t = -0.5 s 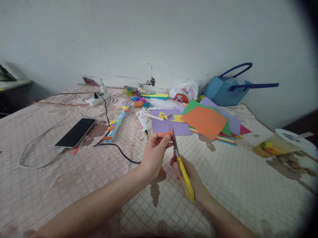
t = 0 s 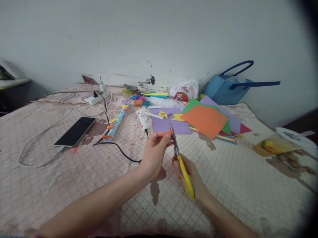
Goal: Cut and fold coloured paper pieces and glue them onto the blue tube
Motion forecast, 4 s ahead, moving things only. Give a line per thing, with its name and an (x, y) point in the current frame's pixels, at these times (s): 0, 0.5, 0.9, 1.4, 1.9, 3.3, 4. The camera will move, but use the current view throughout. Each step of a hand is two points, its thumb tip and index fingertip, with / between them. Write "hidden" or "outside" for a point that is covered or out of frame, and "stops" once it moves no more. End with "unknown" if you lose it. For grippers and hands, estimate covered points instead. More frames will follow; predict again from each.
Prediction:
scissors with yellow and red handles: (179, 158) (179, 158) (180, 159) (180, 160) (180, 161) (192, 143) (192, 144)
small orange paper piece: (167, 134) (167, 134) (166, 136) (163, 136) (162, 139) (159, 145) (160, 150)
left hand: (171, 134)/(170, 136) (170, 134)/(170, 137) (169, 136)/(168, 140) (167, 137)/(166, 140) (165, 138)/(162, 141) (162, 146)/(159, 148) (162, 152)/(159, 145)
right hand: (171, 161)/(175, 168) (172, 163)/(177, 169) (172, 165)/(179, 171) (173, 166)/(181, 172) (173, 169)/(182, 174) (190, 139)/(192, 142) (161, 147)/(162, 151)

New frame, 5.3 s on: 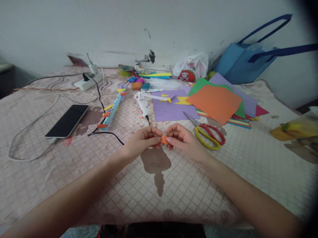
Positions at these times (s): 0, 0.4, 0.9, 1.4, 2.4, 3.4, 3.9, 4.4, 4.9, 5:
right hand: (167, 139)/(168, 135) (166, 142)/(166, 139) (167, 144)/(164, 142) (166, 143)/(165, 140) (168, 145)/(164, 143) (165, 143)/(167, 144) (165, 142)/(167, 143) (165, 141)/(168, 142) (165, 141)/(168, 139) (165, 141)/(167, 139)

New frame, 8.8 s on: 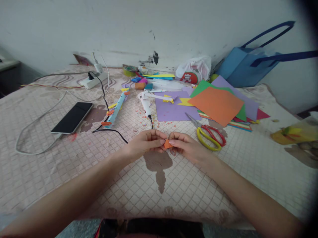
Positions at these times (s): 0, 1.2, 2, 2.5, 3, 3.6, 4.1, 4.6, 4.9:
left hand: (167, 142)/(167, 140) (167, 142)/(168, 140) (167, 143)/(168, 141) (167, 143)/(168, 140) (167, 147)/(169, 144) (167, 148)/(167, 147) (166, 148)/(168, 148) (167, 146)/(166, 145) (168, 146)/(165, 144)

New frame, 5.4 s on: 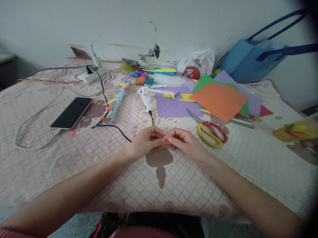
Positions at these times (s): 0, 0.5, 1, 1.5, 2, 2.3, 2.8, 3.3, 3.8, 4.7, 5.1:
small orange paper piece: (166, 140) (167, 139) (168, 140) (166, 140) (166, 140) (166, 138) (166, 138) (165, 145) (168, 147) (167, 144) (165, 140)
left hand: (168, 141)/(165, 136) (168, 140)/(164, 136) (168, 141)/(166, 139) (167, 140)/(165, 139) (168, 140)/(165, 135) (169, 140)/(166, 136) (168, 143)/(165, 135) (169, 149)/(167, 137) (169, 151)/(168, 138) (170, 142)/(167, 135) (169, 141)/(166, 134)
right hand: (167, 138)/(170, 142) (167, 137)/(169, 142) (169, 136)/(171, 141) (167, 138)/(170, 142) (167, 138)/(171, 142) (168, 137)/(171, 141) (168, 136)/(168, 142) (165, 141)/(169, 145) (164, 144)/(169, 147) (167, 141)/(170, 145) (167, 141)/(170, 144)

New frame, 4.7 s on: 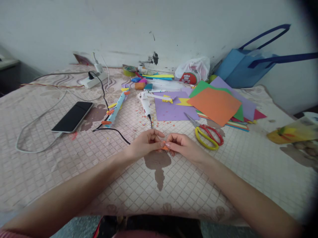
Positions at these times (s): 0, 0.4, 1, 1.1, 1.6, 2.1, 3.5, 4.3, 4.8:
small orange paper piece: (165, 147) (164, 142) (164, 137) (163, 137) (160, 137) (159, 137) (161, 137) stops
left hand: (168, 144)/(165, 138) (167, 143)/(164, 137) (166, 137)/(163, 137) (164, 133)/(162, 136) (162, 135)/(158, 132) (160, 132)/(158, 132) (164, 140)/(163, 137) stops
right hand: (165, 144)/(168, 147) (165, 144)/(168, 146) (167, 139)/(168, 141) (169, 138)/(167, 140) (166, 141)/(160, 139) (166, 141)/(159, 140) (165, 138)/(166, 139) stops

